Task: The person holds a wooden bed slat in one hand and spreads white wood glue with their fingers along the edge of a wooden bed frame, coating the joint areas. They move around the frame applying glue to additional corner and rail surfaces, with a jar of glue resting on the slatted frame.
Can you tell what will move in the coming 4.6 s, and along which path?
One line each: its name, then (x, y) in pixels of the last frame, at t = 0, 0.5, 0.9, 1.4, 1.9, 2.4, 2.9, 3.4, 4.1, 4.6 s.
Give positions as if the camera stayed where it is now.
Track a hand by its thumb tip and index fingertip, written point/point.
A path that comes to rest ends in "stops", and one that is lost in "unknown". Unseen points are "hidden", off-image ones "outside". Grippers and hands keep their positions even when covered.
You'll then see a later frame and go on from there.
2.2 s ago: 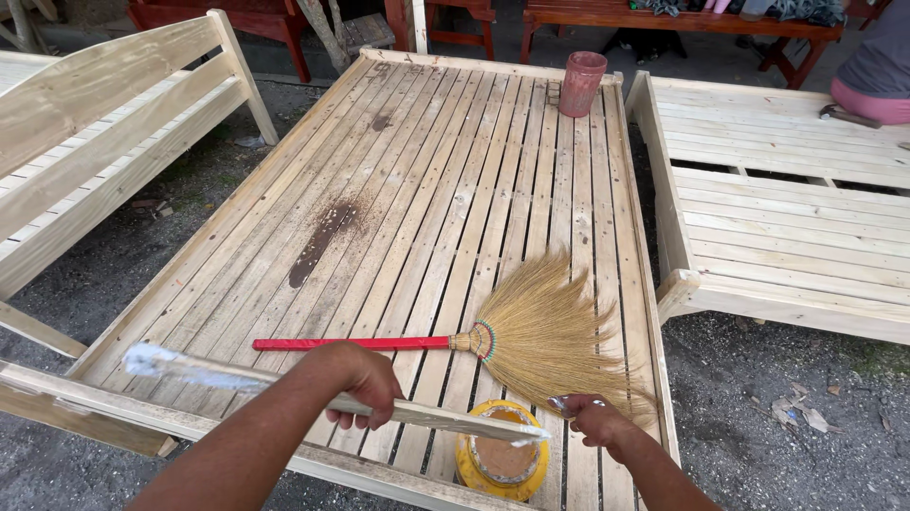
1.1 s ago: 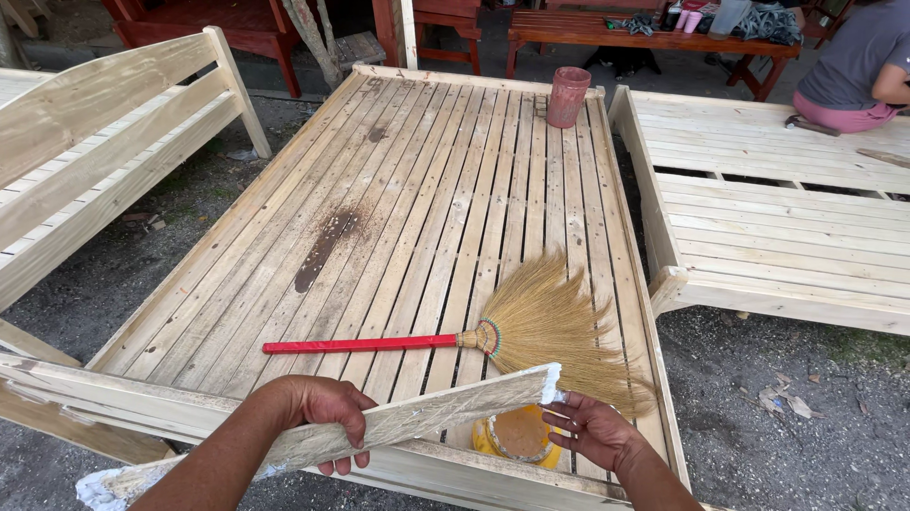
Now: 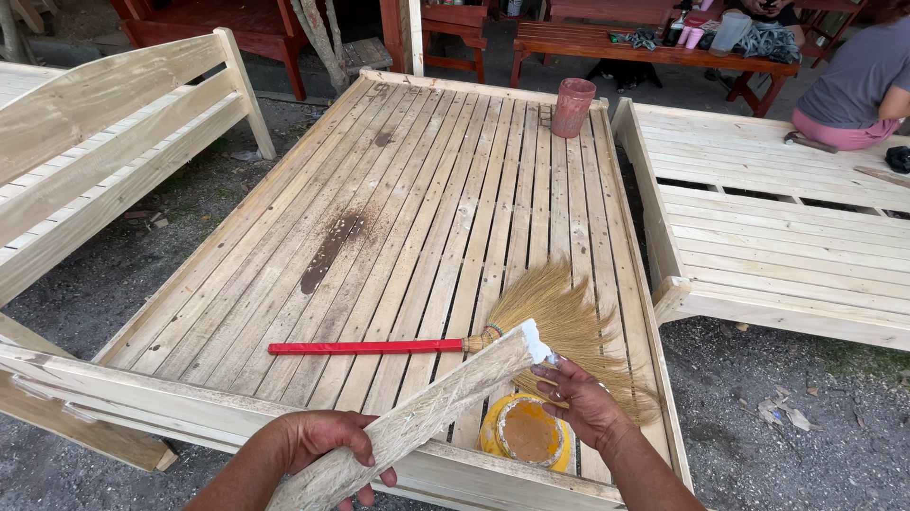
wooden slat with glue-coated ends: (387, 436) (401, 417) (385, 394) (246, 434) outside outside outside outside outside outside
left hand: (367, 456)/(396, 444) (404, 387)/(422, 419) (378, 369)/(401, 402) (233, 412)/(277, 432) outside outside outside outside outside outside
right hand: (552, 387)/(544, 358) (543, 351)/(532, 315) (497, 320)/(480, 282) (359, 311)/(333, 279) (144, 329)/(115, 303) (22, 294)/outside (41, 282)/(15, 243) outside (60, 321)/(43, 319) (145, 412)/(151, 405)

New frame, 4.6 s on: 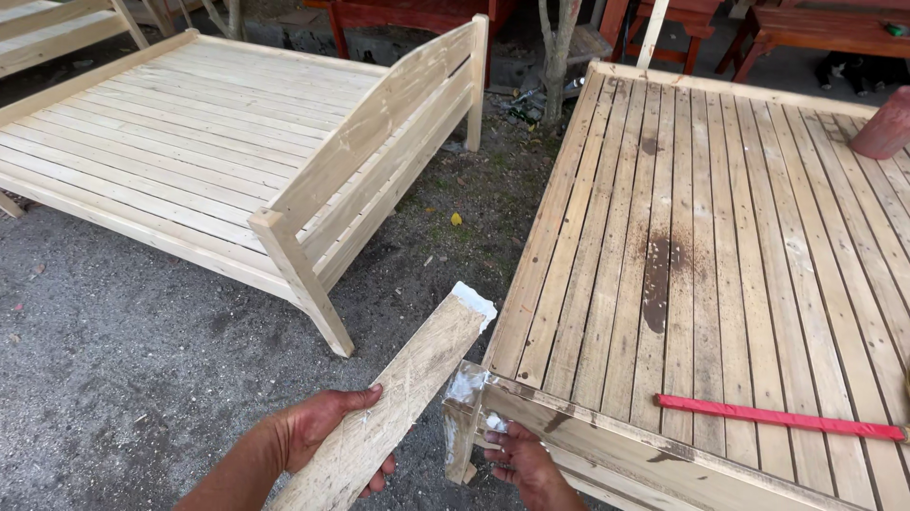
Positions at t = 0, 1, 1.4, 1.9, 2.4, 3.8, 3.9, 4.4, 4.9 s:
wooden slat with glue-coated ends: (380, 410) (378, 419) (380, 414) (394, 409) (379, 404) (391, 363) (390, 359) (436, 317) (488, 273)
left hand: (377, 392)/(400, 435) (376, 397)/(392, 442) (380, 392)/(398, 437) (391, 386)/(408, 431) (372, 385)/(392, 430) (412, 340)/(414, 373) (411, 338)/(411, 372) (457, 298)/(454, 334) (507, 262)/(498, 297)
right hand: (500, 438)/(492, 428) (464, 444)/(468, 422) (466, 432)/(462, 418) (477, 439)/(475, 427) (465, 452)/(470, 431) (547, 406)/(538, 397) (553, 386)/(544, 377) (595, 334)/(589, 333) (636, 329)/(628, 324)

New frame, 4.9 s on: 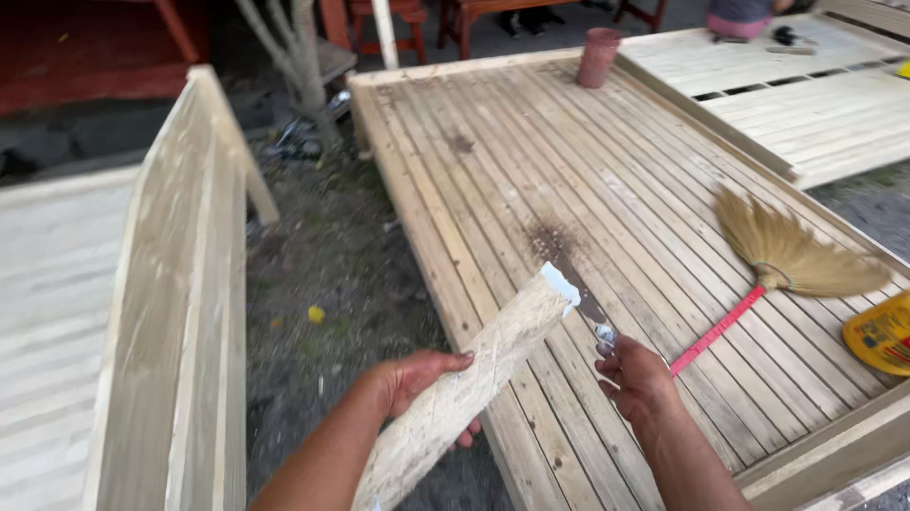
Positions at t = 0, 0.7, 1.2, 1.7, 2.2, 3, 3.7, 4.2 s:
wooden slat with glue-coated ends: (455, 390) (545, 314) (621, 309) (683, 379) (637, 462) outside (633, 503) (629, 510)
left hand: (470, 366)/(484, 408) (556, 304)/(548, 342) (648, 304)/(619, 332) (707, 386)/(664, 395) (658, 480)/(608, 466) outside (638, 498)/(618, 486) (629, 504)/(612, 490)
right hand: (615, 345)/(601, 342) (682, 354)/(688, 338) (772, 422)/(781, 413) outside outside outside outside outside

